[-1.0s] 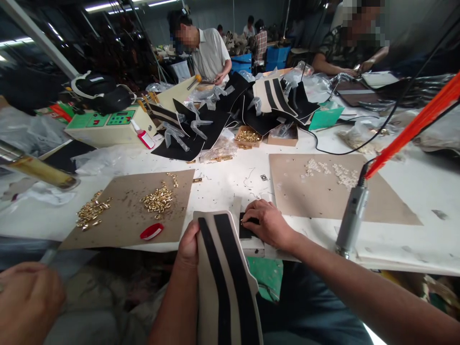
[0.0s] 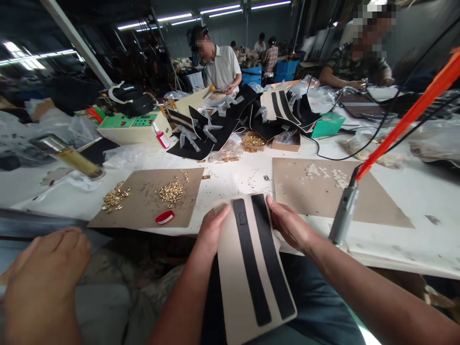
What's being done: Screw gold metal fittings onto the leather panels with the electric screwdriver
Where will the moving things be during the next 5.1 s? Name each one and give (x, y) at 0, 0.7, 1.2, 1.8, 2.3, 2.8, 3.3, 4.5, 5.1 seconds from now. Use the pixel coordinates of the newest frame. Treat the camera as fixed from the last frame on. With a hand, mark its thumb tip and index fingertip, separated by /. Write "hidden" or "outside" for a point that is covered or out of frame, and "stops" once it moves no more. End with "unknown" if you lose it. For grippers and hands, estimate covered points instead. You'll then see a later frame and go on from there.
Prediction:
beige and black striped leather panel: (253, 266) (254, 262) (252, 258) (250, 256) (251, 252) (252, 231) stops
left hand: (229, 206)/(234, 200) (245, 219)/(241, 212) (241, 211)/(241, 207) (240, 211)/(240, 206) (236, 211)/(228, 193) (243, 212)/(242, 206) stops
right hand: (263, 199)/(253, 210) (252, 218)/(260, 226) (250, 211)/(258, 217) (250, 211)/(258, 216) (250, 211)/(255, 215) (257, 203)/(258, 197) (340, 186)/(338, 186) (304, 177)/(301, 179) (327, 180)/(323, 180)

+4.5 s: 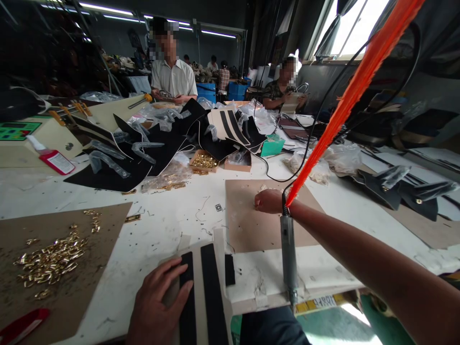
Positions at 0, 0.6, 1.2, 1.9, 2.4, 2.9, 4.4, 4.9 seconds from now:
beige and black striped leather panel: (198, 307) (199, 309) (200, 311) (200, 334) outside outside outside outside
left hand: (187, 280)/(186, 269) (189, 281)/(186, 267) (188, 282)/(186, 269) (186, 284)/(187, 271) (185, 301)/(185, 287) (185, 296)/(186, 283) (182, 302)/(184, 290) (187, 295)/(187, 282)
right hand: (260, 207)/(258, 209) (281, 209)/(277, 209) (280, 214)/(281, 217) (283, 216)/(286, 221) unknown

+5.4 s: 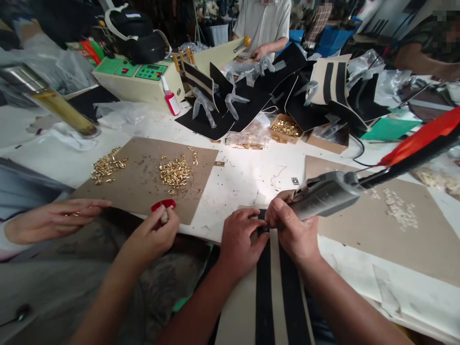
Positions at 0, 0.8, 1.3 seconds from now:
beige and black striped leather panel: (267, 287) (267, 290) (269, 297)
gray electric screwdriver: (321, 196) (310, 205) (325, 193)
right hand: (275, 201)/(276, 209) (258, 212)/(266, 220) (294, 206)/(287, 196)

